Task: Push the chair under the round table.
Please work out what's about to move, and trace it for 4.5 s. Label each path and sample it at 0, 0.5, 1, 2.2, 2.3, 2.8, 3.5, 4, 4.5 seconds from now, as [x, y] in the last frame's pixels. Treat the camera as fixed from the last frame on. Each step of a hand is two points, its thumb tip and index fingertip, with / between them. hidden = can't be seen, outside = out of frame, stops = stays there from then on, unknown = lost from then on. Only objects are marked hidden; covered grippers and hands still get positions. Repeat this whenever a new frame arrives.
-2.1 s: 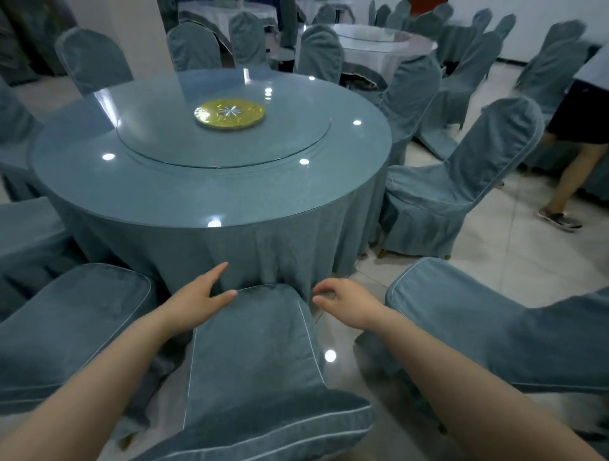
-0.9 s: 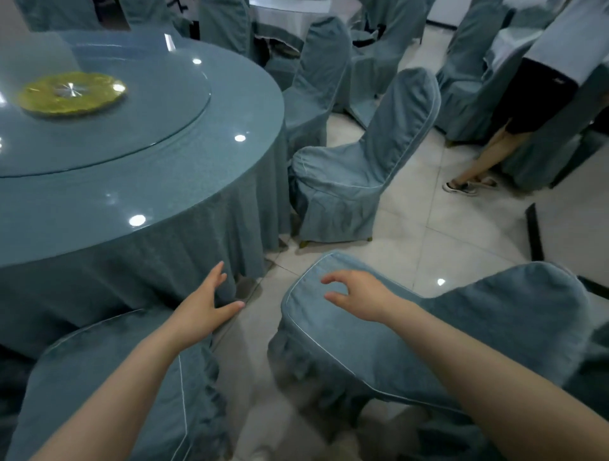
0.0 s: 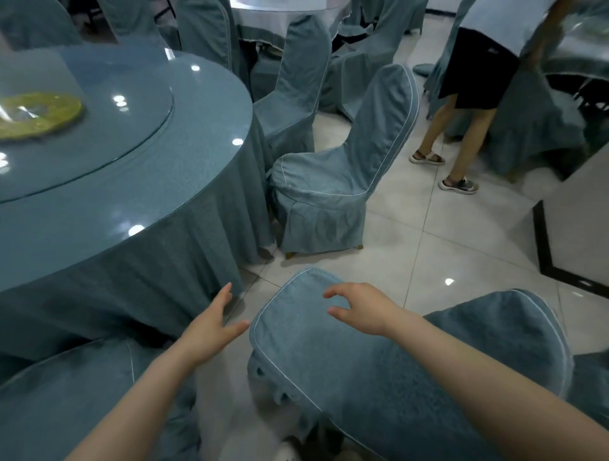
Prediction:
chair with teal cover: [400, 375] [344, 327] [317, 285] [334, 283] [334, 283] [334, 283] [349, 283] [367, 280] [376, 262]
left hand: [251, 321]/[228, 280] [260, 309]/[240, 270] [269, 270]/[252, 237] [318, 254]/[301, 243] [325, 255]/[299, 238] [399, 248]/[335, 248] [402, 304]/[377, 307] [405, 281]/[384, 300] [408, 257]/[392, 272]
right hand: [327, 306]/[324, 292] [334, 295]/[331, 281] [336, 262]/[333, 249] [358, 223]/[345, 218] [359, 221]/[340, 210] [403, 234]/[366, 220] [438, 278]/[401, 282] [436, 251]/[412, 264] [416, 228]/[400, 231]

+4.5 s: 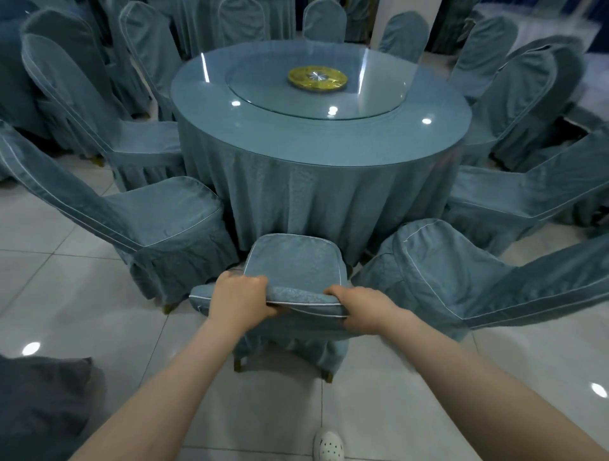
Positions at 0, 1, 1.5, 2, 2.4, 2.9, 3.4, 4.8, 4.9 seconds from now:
chair with teal cover: [293, 299] [441, 311] [441, 311] hidden hidden hidden hidden hidden hidden
left hand: [282, 303]/[257, 289] [545, 264]/[528, 227] outside outside outside outside outside outside outside
right hand: [341, 317]/[325, 299] [596, 278]/[581, 258] outside outside outside outside outside outside outside

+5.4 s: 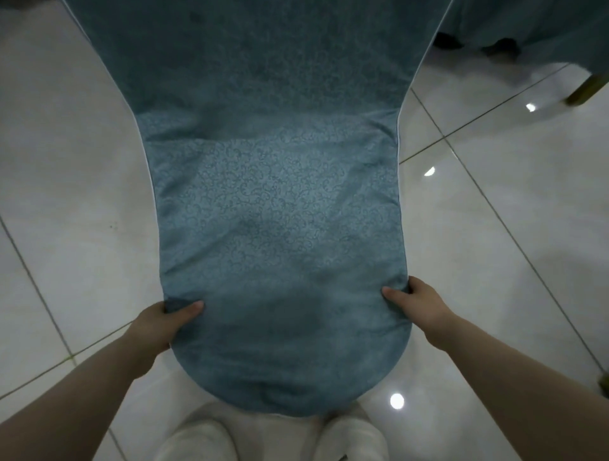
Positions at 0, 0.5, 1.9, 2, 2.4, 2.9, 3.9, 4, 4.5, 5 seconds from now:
chair with teal cover: [271, 143] [260, 126] hidden hidden hidden hidden hidden hidden hidden hidden
left hand: [206, 305]/[196, 305] [147, 343]/[145, 338] unknown
right hand: [382, 288]/[384, 282] [414, 313]/[412, 311] unknown

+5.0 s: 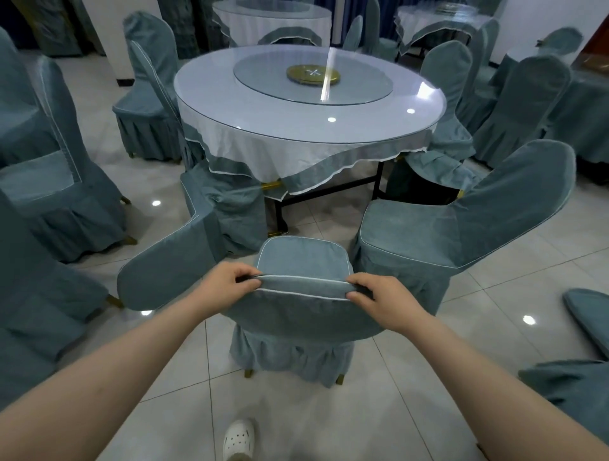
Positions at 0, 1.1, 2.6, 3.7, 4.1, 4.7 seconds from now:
chair with teal cover: [300, 309] [289, 278] [410, 199] hidden hidden hidden
left hand: [259, 282]/[267, 285] [243, 264]/[247, 260] [466, 158]/[452, 153] [597, 112]/[582, 107] [591, 119]/[573, 114] [586, 111]/[572, 109]
right hand: [347, 293]/[345, 291] [333, 275]/[320, 267] [527, 163]/[519, 161] outside outside outside

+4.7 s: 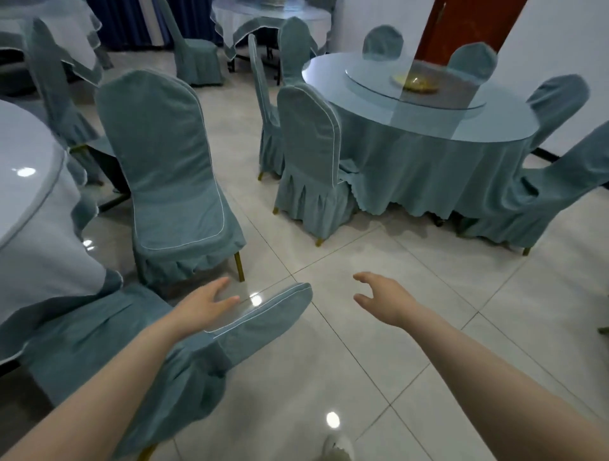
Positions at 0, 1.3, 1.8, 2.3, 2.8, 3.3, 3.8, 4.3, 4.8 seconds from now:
chair with teal cover: [171, 366] [171, 366] [206, 355] [200, 344] [218, 312] [237, 288] [240, 292] [231, 333] [222, 362]
left hand: [239, 296]/[229, 275] [288, 284]/[281, 280] [290, 297]/[287, 294] [281, 289]/[283, 284] [290, 258]/[291, 251] [299, 227]/[294, 224] [277, 246]/[280, 240] [265, 331]/[260, 327] [256, 387]/[238, 395]
right hand: [355, 293]/[355, 273] [319, 274]/[313, 268] [308, 293]/[300, 291] [306, 284]/[298, 282] [321, 249]/[311, 240] [317, 208]/[316, 203] [293, 198]/[290, 193] [275, 242]/[267, 231] [265, 279]/[261, 260]

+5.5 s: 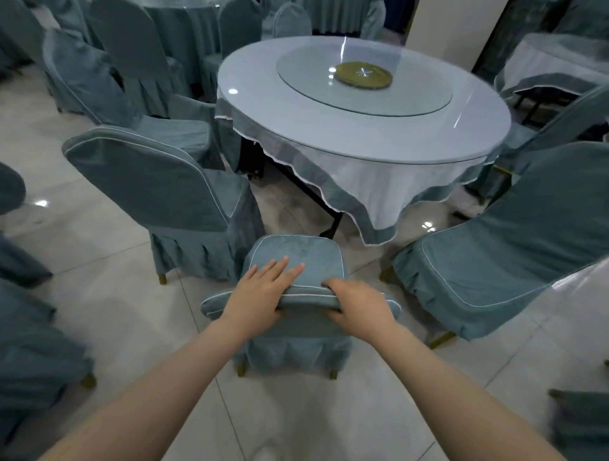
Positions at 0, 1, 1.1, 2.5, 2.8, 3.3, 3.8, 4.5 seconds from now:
chair with teal cover: [297, 306] [324, 282] [327, 279] [370, 265] stops
left hand: [281, 304]/[300, 261] [317, 247]/[317, 239] [327, 247]/[324, 240] [581, 234]/[566, 204] outside outside outside outside
right hand: [320, 309]/[322, 286] [343, 265]/[353, 256] [353, 263]/[364, 254] outside outside outside outside outside/[604, 144]

